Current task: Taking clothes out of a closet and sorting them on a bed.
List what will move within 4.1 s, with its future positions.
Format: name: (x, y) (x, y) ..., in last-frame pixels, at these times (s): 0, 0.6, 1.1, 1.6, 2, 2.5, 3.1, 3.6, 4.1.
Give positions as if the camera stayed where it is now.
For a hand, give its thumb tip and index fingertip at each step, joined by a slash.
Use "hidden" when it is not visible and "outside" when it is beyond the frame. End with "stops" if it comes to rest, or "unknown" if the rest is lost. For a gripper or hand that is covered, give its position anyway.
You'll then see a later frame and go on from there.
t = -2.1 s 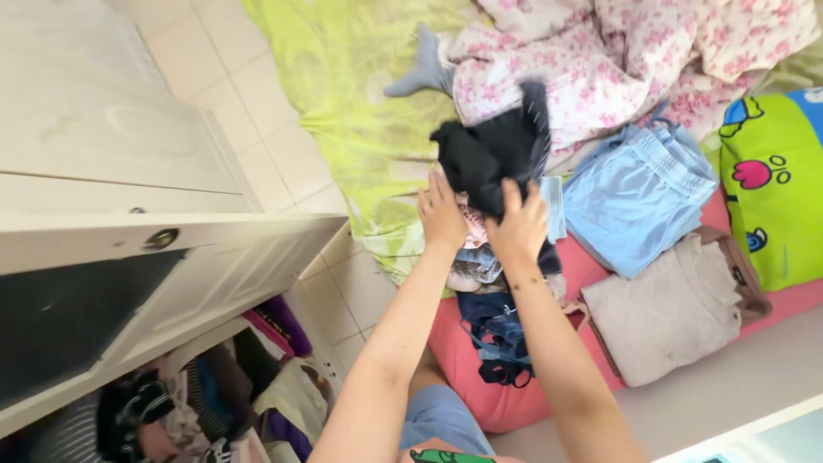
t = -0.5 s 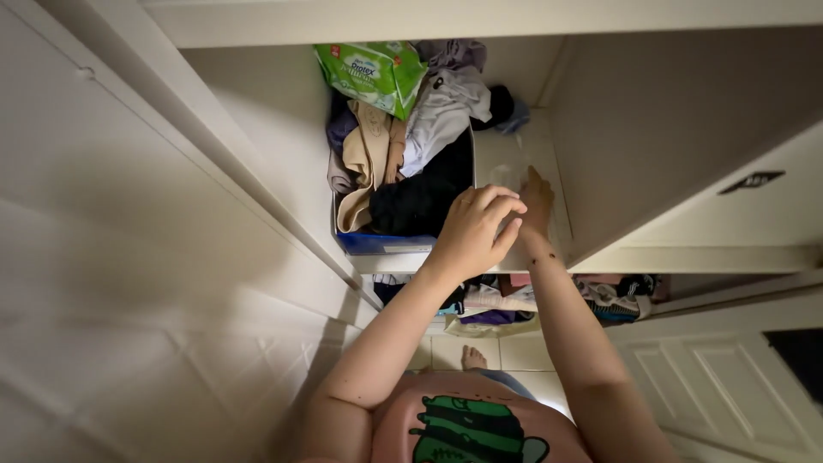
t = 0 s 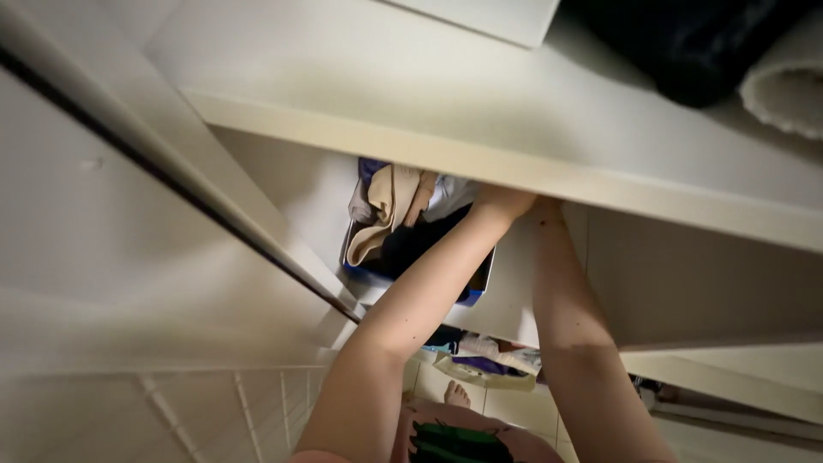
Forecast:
left hand: (541, 164)/(541, 140) (462, 169)/(463, 148) (442, 194)/(439, 190) (458, 198)/(445, 192) (451, 180)/(446, 172) outside outside outside outside
right hand: (530, 157)/(545, 130) (508, 163)/(514, 145) (461, 232)/(462, 188) (472, 141)/(472, 131) (467, 148)/(480, 129) (681, 363)/(730, 327) outside outside outside

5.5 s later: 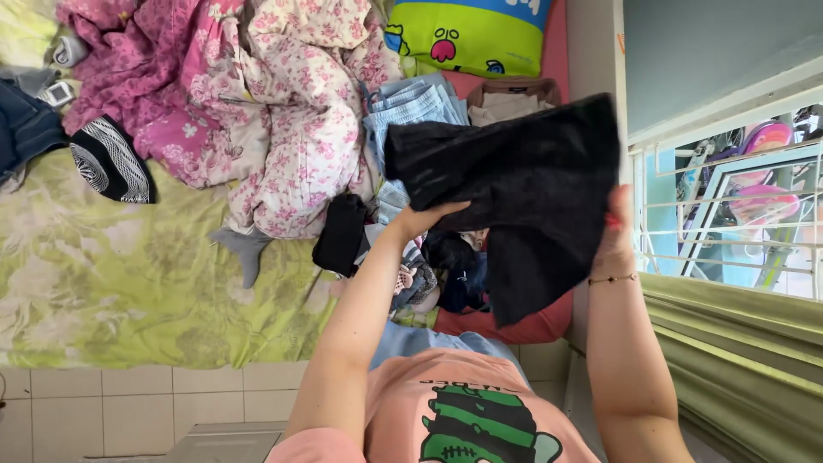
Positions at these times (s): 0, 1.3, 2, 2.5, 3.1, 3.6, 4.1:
black shorts: (527, 186) (480, 238) (456, 238) (479, 204) (512, 192) (664, 362) outside
left hand: (461, 205)/(456, 191) (434, 241)/(423, 207) (422, 264)/(427, 241) (460, 208)/(438, 188) (493, 201)/(529, 216) (653, 351)/(671, 373) outside
right hand: (594, 190)/(564, 171) (540, 236)/(539, 232) (484, 277)/(486, 235) (485, 226)/(489, 209) (513, 230)/(524, 221) (619, 387)/(687, 384) outside

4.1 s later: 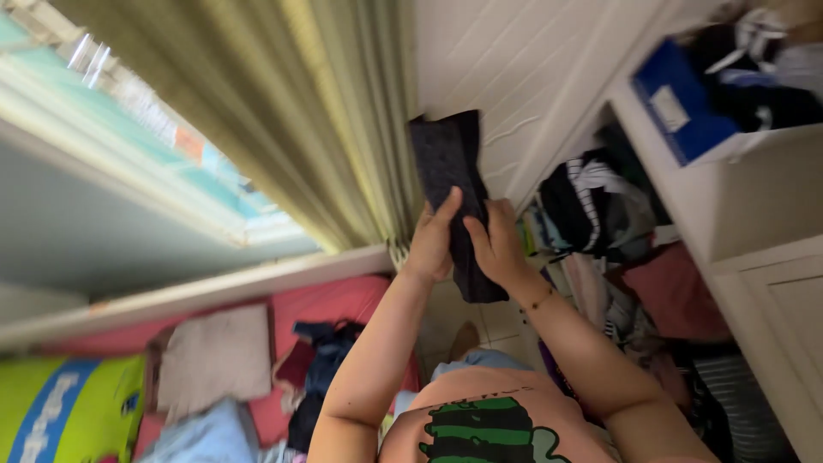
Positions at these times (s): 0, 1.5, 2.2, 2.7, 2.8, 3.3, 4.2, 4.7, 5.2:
black shorts: (458, 186) outside outside outside outside outside hidden hidden hidden
left hand: (457, 193)/(462, 182) outside outside outside outside (581, 408)/outside outside outside outside
right hand: (469, 222)/(469, 208) (731, 218)/(769, 231) (745, 212)/(788, 202) (734, 198)/(800, 202) (751, 206)/(821, 207) (593, 458)/outside outside outside (294, 462)/(296, 455)

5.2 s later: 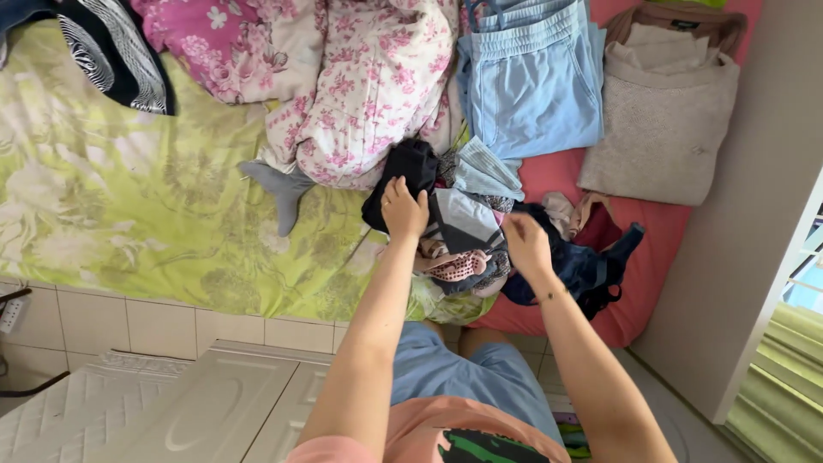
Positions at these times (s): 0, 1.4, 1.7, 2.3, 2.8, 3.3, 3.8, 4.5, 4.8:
pale blue ribbed underwear: (487, 171) (525, 138) (527, 133) (523, 126) stops
maroon underwear: (597, 228) (597, 228) (599, 225) (604, 219) (634, 235) (663, 197) (791, 122) stops
peach underwear: (589, 206) (589, 206) (589, 206) (589, 206) (589, 206) (589, 214) (590, 223) (622, 214) (633, 188)
left hand: (427, 192)/(402, 174) (497, 179)/(502, 167) (500, 145)/(492, 138) (531, 173)/(521, 141) (561, 252)/(563, 259) (594, 201)/(586, 192) (591, 212)/(561, 190) (577, 203)/(565, 209) (620, 198)/(619, 221)
right hand: (504, 220)/(504, 217) (564, 184)/(560, 172) (564, 145)/(566, 130) (592, 204)/(600, 184) (602, 233)/(599, 222) (609, 218)/(608, 207) (606, 216)/(615, 210) (620, 227)/(629, 220) (656, 193)/(657, 181)

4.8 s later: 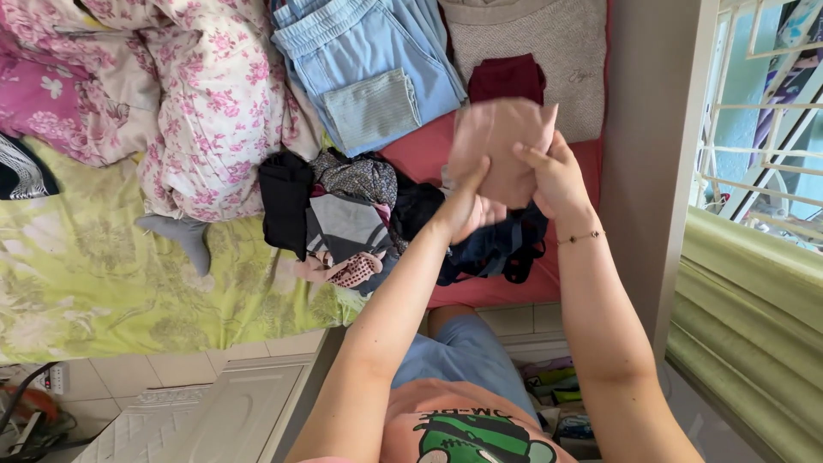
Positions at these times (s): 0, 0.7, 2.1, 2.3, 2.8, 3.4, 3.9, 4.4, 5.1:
peach underwear: (499, 148) (508, 113) stops
navy blue bra: (486, 250) (488, 248) (298, 323) (292, 280) (339, 296) (328, 312) (297, 123) (338, 52) (341, 64)
black bra: (418, 210) (418, 210) (418, 210) (418, 210) (418, 210) (418, 210) (418, 210) (418, 210) (408, 231)
black strap: (521, 264) (521, 222) (494, 271) stops
left hand: (486, 164)/(506, 183) (477, 244)/(473, 220) (220, 281)/(313, 238) (224, 260)/(302, 230) (256, 309)/(320, 266) (318, 275)/(371, 250) (283, 125)/(308, 104) (347, 105)/(304, 86) (402, 253)/(387, 198)
right hand: (514, 151)/(520, 135) (509, 201)/(517, 195) (405, 180)/(413, 135) (384, 259)/(388, 223) (454, 251)/(380, 227) (371, 325)/(352, 267) (383, 120)/(370, 78) (417, 86)/(433, 60) (419, 248)/(408, 214)

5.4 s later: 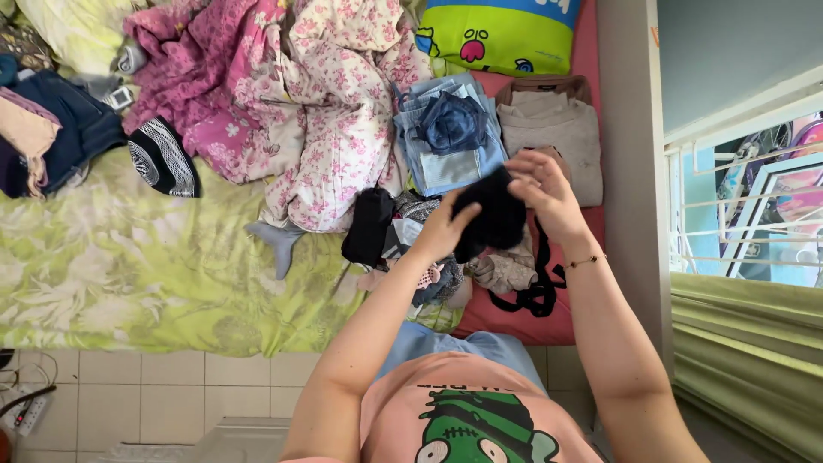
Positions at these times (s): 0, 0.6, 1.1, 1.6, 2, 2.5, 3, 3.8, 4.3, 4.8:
black bra: (489, 212) (461, 203) (463, 184) (456, 193) (456, 208) (468, 207) (464, 110) (455, 114) stops
beige lace underwear: (504, 268) (504, 268) (504, 268) (504, 268) (504, 268) (504, 268) (504, 268) (504, 268) (504, 268) (507, 242)
left hand: (483, 217)/(477, 197) (436, 199)/(441, 187) (453, 223)/(407, 188) (440, 182)/(469, 187) (465, 201)/(489, 207) (435, 213)/(449, 216) (429, 125)/(449, 120) (460, 132)/(454, 111) (488, 277)/(481, 253) (490, 244)/(485, 237)
right hand: (511, 198)/(509, 167) (499, 203)/(465, 209) (481, 205)/(492, 168) (484, 173)/(501, 143) (499, 204)/(474, 205) (491, 217)/(481, 201) (494, 114)/(479, 100) (489, 128)/(494, 116) (528, 271)/(544, 265) (521, 264)/(525, 248)

